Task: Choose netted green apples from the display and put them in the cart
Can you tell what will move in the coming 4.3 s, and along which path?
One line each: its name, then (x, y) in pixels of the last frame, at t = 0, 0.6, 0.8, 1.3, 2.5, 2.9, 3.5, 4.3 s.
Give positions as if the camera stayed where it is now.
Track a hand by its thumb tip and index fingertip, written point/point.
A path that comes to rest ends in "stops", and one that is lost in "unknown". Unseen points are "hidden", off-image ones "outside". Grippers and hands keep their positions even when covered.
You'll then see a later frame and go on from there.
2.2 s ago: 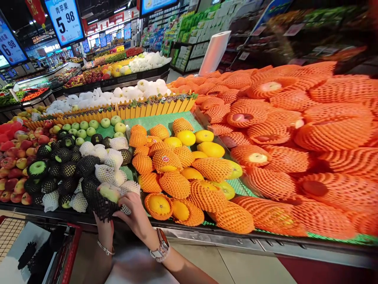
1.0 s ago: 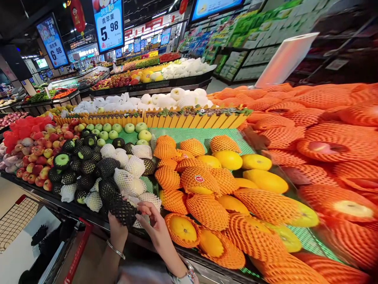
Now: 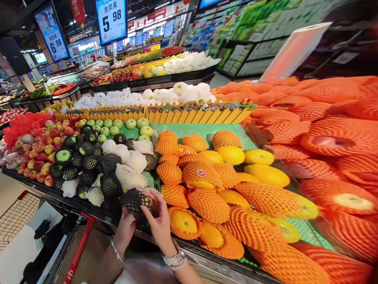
pale green fruit in black foam net: (137, 204) (127, 199) (128, 200) (136, 202) (144, 201) (129, 204) (136, 205) (149, 217)
left hand: (137, 212)/(136, 203) (118, 195)/(124, 194) (118, 196)/(124, 195) (132, 203)/(129, 200) (123, 200)/(121, 187) (126, 205)/(123, 194) (138, 203)/(131, 197) (146, 208)/(134, 183)
right hand: (143, 204)/(148, 192) (136, 209)/(142, 196) (138, 208)/(143, 203) (152, 205)/(152, 206) (152, 202)/(153, 186) (142, 203)/(139, 185) (147, 203)/(145, 184) (153, 235)/(136, 200)

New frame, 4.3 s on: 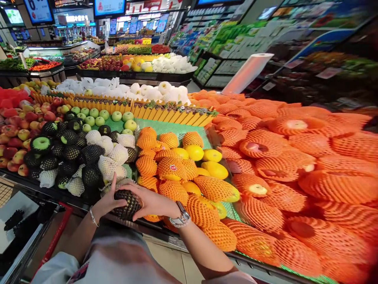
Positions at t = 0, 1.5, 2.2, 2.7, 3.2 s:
pale green fruit in black foam net: (126, 204) (130, 171) stops
black foam net sleeve: hidden (64, 211) (106, 210) (96, 202) (102, 206)
left hand: (125, 198)/(115, 173) (56, 204)/(52, 199) (100, 215)/(100, 217) (78, 208)/(87, 205) (92, 215)/(95, 207)
right hand: (129, 221)/(117, 190) (113, 196)/(111, 183) (105, 216)/(103, 189) (117, 198)/(112, 193) (117, 197)/(115, 200)

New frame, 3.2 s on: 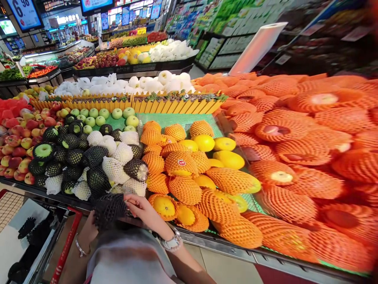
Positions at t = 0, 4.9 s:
black foam net sleeve: (110, 210) (133, 195)
left hand: (101, 220)/(103, 211) (125, 200)/(120, 179)
right hand: (124, 200)/(123, 203) (133, 210)/(122, 202)

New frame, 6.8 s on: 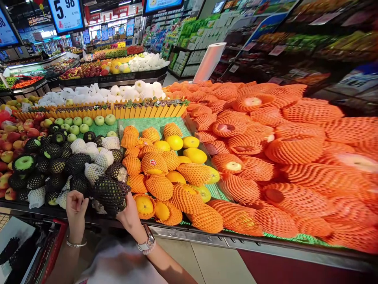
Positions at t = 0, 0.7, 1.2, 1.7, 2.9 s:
black foam net sleeve: (111, 194) (101, 192) (104, 197) (109, 164) (103, 145)
pale green fruit in white wrapping: (111, 194) (103, 193) (104, 197) (109, 164) (103, 145)
left hand: (86, 196)/(79, 194) (87, 195)/(85, 185) (98, 198)/(99, 190) (53, 209)/(51, 196) (18, 251)/(15, 253)
right hand: (114, 207)/(115, 186) (125, 201)/(119, 193) (102, 213)/(104, 184) (103, 171)/(107, 154) (104, 181)/(100, 169)

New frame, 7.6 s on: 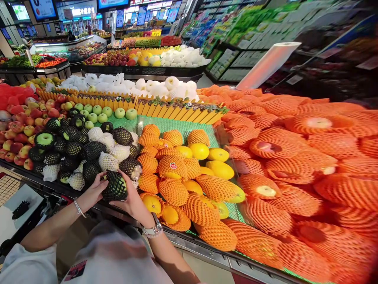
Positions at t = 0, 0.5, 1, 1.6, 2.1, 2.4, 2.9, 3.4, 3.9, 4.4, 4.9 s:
green apple in black foam net: (115, 186) (120, 191) (118, 186) (128, 185) (136, 189) (128, 185) (105, 149) (89, 134) (85, 138) stops
left hand: (108, 180)/(109, 174) (122, 207)/(131, 189) (120, 196)/(120, 174) (140, 203)/(142, 186) (144, 198)/(147, 180) (137, 200)/(125, 162) (107, 155)/(105, 134) (88, 142)/(92, 131) (38, 156)/(40, 148) (46, 211)/(45, 205) unknown
right hand: (108, 201)/(116, 170) (112, 203)/(119, 177) (139, 183)/(122, 168) unknown

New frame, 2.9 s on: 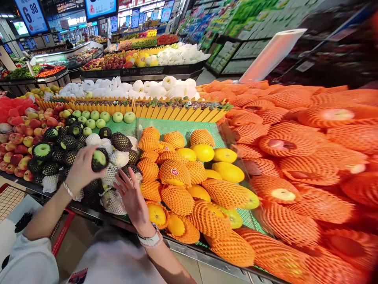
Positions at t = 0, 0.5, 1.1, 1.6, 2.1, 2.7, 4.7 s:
green apple in black foam net: (100, 159) (87, 142) (82, 146) (82, 146) (82, 146) (82, 146) hidden
black foam net sleeve: hidden hidden hidden hidden hidden (68, 218) (138, 188)
left hand: (102, 165)/(98, 144) (85, 150)/(89, 138) (35, 168)/(38, 160) (48, 222)/(47, 216) unknown
right hand: (136, 186)/(129, 168) (142, 189)/(137, 180) (130, 200)/(128, 195) (112, 209)/(112, 207) (117, 219)/(117, 215) (79, 235)/(73, 229) (133, 195)/(138, 183)

